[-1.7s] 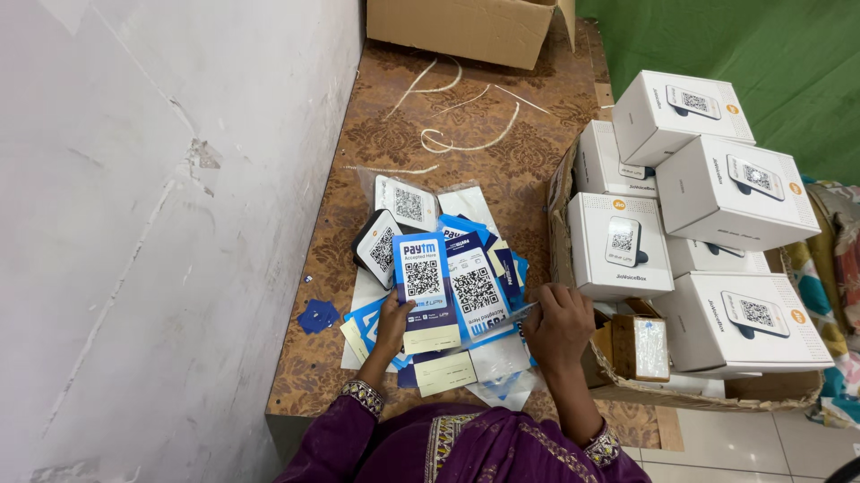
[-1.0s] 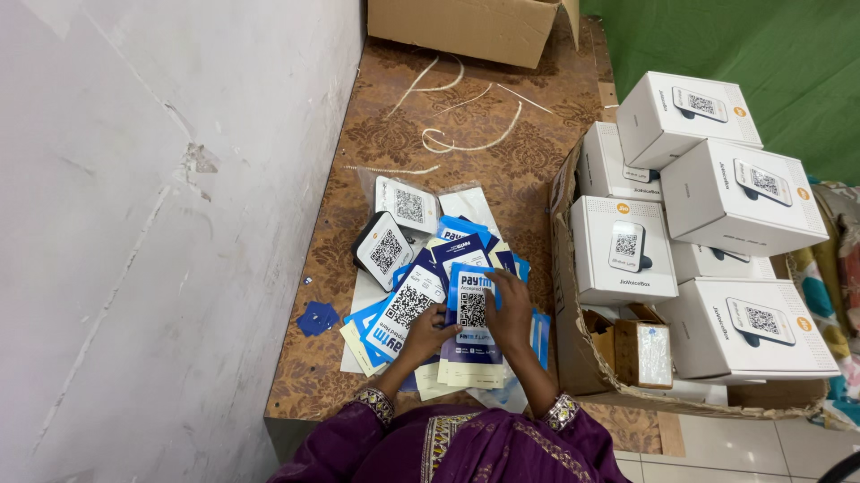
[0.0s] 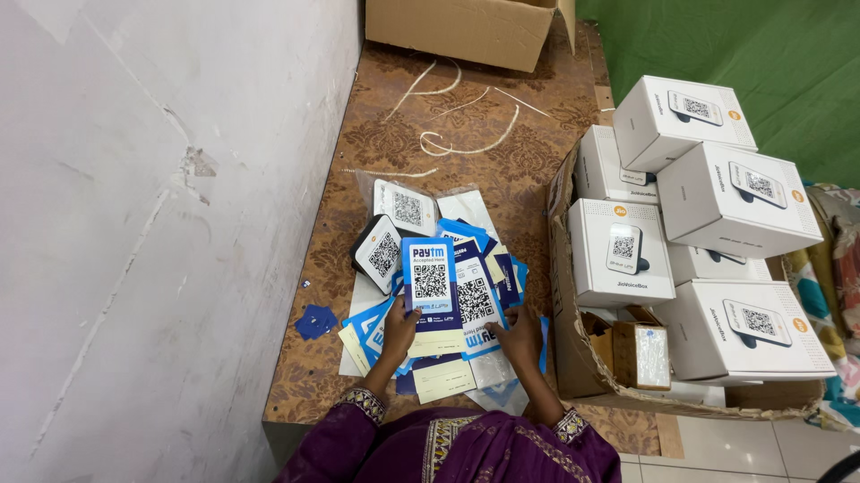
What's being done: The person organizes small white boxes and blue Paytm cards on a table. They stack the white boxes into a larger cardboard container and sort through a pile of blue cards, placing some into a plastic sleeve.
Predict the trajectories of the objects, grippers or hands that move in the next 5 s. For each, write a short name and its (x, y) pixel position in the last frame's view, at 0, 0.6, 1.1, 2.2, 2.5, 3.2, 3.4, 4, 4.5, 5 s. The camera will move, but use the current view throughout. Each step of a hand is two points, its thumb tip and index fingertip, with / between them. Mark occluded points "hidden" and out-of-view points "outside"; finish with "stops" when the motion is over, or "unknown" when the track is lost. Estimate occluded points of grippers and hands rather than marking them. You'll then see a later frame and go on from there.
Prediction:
stack of Paytm QR cards: (431, 294) (439, 294) (425, 288) (439, 298) (441, 303) (423, 300) (445, 315) (473, 322) (501, 322) (504, 322)
blue Paytm QR card: (474, 298) (479, 297) (463, 293) (440, 303) hidden hidden hidden hidden hidden hidden
left hand: (420, 309)/(418, 298) (427, 310)/(426, 303) (425, 302)/(427, 307) (418, 295)/(422, 311) (437, 310)/(426, 300) (410, 307)/(402, 292) (429, 323)/(407, 293) (455, 325)/(450, 316) (458, 336)/(434, 294) (455, 333)/(425, 297)
right hand: (485, 325)/(508, 315) (488, 323)/(497, 321) (487, 315)/(487, 316) (516, 297)/(520, 301) (467, 322)/(475, 320) (466, 327)/(473, 327) (462, 328)/(474, 328) (475, 321)/(479, 315) (514, 314)/(516, 307) (515, 318)/(516, 312)

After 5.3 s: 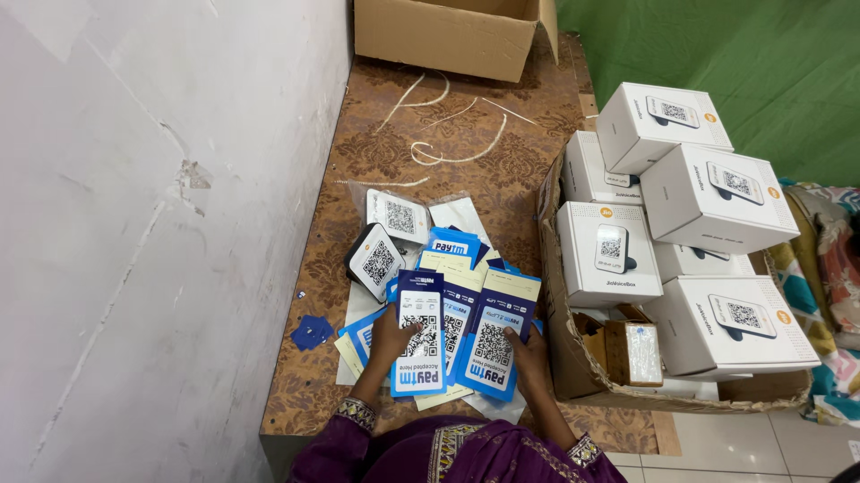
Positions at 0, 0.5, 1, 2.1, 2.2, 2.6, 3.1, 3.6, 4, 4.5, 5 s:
stack of Paytm QR cards: (497, 335) (481, 345) (496, 338) (491, 303) (516, 274) (596, 223) (604, 232) stops
blue Paytm QR card: (419, 334) (477, 346) (494, 338) hidden hidden hidden hidden hidden hidden hidden hidden
plastic-wrapped pack of Paytm cards: (458, 216) (458, 216) (458, 216) (458, 216) (458, 216) (458, 216) (458, 216) (458, 216) (458, 216) (463, 221) (478, 219)
left hand: (422, 326)/(405, 309) (470, 326)/(454, 306) (456, 318)/(430, 290) (478, 317)/(468, 302) (501, 297)/(488, 274) (589, 241)/(565, 198) (587, 282)/(578, 244) (472, 283)/(467, 265) (448, 231)/(435, 213) (455, 230)/(433, 221) (464, 222)/(449, 214)
right hand: (506, 330)/(508, 322) (480, 339)/(487, 328) (496, 335)/(506, 321) (505, 338)/(515, 317) (538, 325)/(568, 287) (636, 272)/(642, 254) (610, 297)/(622, 273) (499, 299)/(494, 282) (494, 254)/(497, 242) (486, 246)/(492, 238) (497, 241)/(502, 231)

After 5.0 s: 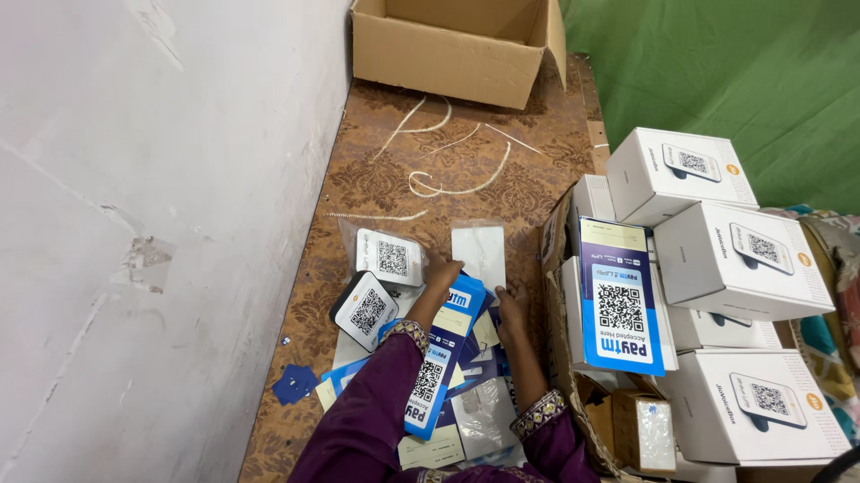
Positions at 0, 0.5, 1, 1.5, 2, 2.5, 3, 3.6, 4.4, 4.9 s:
plastic-wrapped pack of Paytm cards: (478, 260) (475, 301) (463, 349) (524, 329) (627, 308) (637, 311) stops
Paytm cards with yellow strip in plastic sleeve: (484, 416) (484, 416) (484, 416) (484, 416) (484, 416) (484, 416) (484, 416) (485, 398) (478, 393) (514, 388)
left hand: (463, 263)/(448, 252) (448, 263)/(467, 262) (448, 343)/(445, 324) (513, 348)/(488, 295) (612, 348)/(584, 286) (553, 355)/(550, 321) (457, 409)/(444, 359) (456, 345)/(452, 311) (446, 379)/(445, 347) (447, 374)/(442, 348)
right hand: (498, 286)/(505, 274) (507, 310)/(506, 304) (509, 367)/(496, 354) (545, 401)/(576, 353) (620, 378)/(655, 351) (601, 391)/(632, 351) (494, 420)/(490, 390) (476, 376)/(475, 345) (469, 422)/(510, 389) (521, 421)/(536, 402)

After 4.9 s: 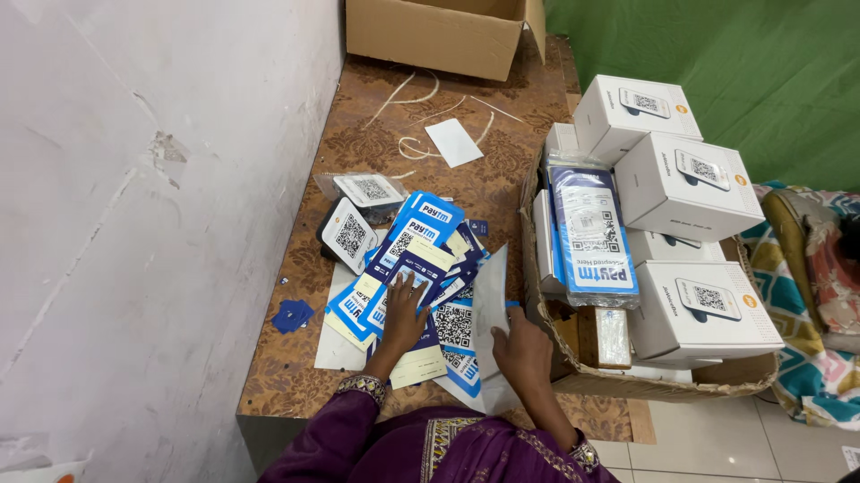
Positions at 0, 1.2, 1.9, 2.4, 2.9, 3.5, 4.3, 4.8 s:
Paytm cards with yellow strip in plastic sleeve: (492, 315) (479, 270) (585, 232) (595, 227) (592, 236) stops
loose pile of blue Paytm cards: (414, 286) (422, 275) (422, 275) (422, 275) (428, 280) (435, 281) (442, 278) (442, 280)
left hand: (431, 303)/(426, 281) (459, 265)/(451, 242) (574, 257)/(551, 209) (521, 286)/(522, 258) (404, 305)/(372, 276) (447, 331)/(436, 292) (434, 293)/(410, 266) (440, 316)/(422, 284)
right hand: (495, 331)/(509, 316) (500, 318)/(511, 283) (603, 274)/(609, 258) (576, 279)/(578, 269) (480, 321)/(476, 307) (447, 331)/(458, 302) (451, 332)/(468, 295) (440, 319)/(487, 290)

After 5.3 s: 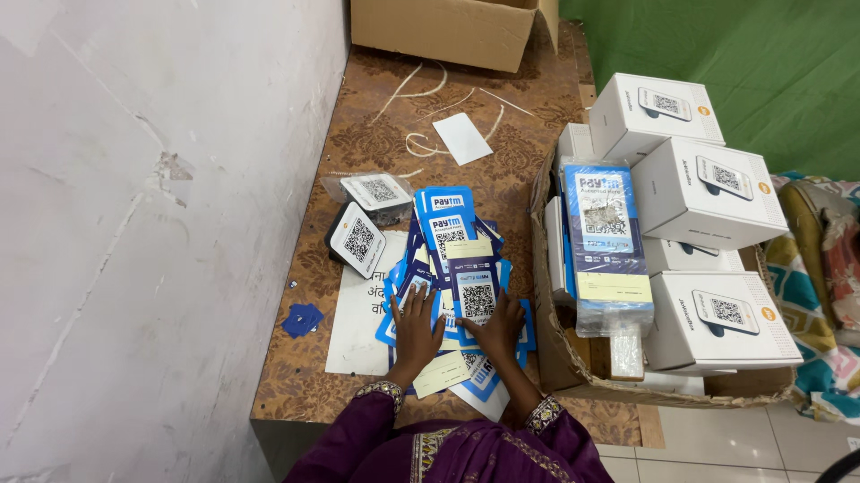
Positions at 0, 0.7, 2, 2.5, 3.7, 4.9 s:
black and white QR soundbox: (357, 240) (357, 240) (645, 132) (676, 72) (704, 63) (701, 66)
QR soundbox in clear plastic bag: (375, 190) (375, 190) (375, 190) (375, 190) (375, 190) (393, 207)
left hand: (443, 315)/(432, 290) (382, 280)/(338, 277) (625, 154)/(613, 131) (649, 87)/(641, 72) (464, 155)/(464, 150) (383, 236)/(377, 230)
right hand: (457, 323)/(505, 288) (479, 321)/(500, 293) (672, 161)/(678, 132) (703, 89)/(703, 78) (640, 128)/(658, 94) (481, 283)/(484, 265)

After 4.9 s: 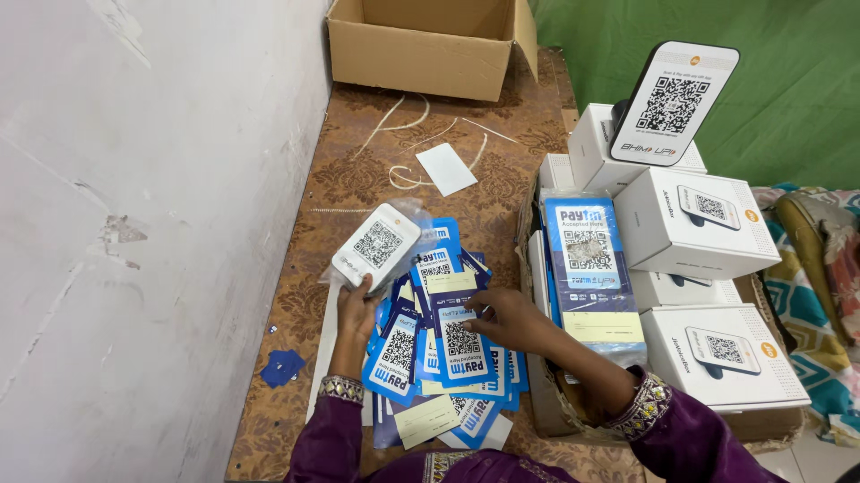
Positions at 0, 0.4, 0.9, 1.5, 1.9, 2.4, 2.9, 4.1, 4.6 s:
QR soundbox in clear plastic bag: (378, 246) (470, 258) (604, 223) (744, 166) (730, 163) (737, 163) stops
left hand: (369, 275)/(364, 268) (460, 307)/(458, 284) (559, 256)/(542, 210) (670, 198)/(664, 169) (663, 199)/(650, 173) (656, 220)/(631, 183) (511, 266)/(510, 256) (451, 367)/(441, 337) (436, 360)/(413, 329)
right hand: (465, 327)/(468, 308) (479, 290)/(481, 275) (619, 255)/(619, 239) (728, 211)/(740, 202) (712, 207)/(721, 193) (714, 222)/(779, 190) (650, 315)/(677, 272) (468, 354)/(492, 327) (486, 339)/(487, 338)

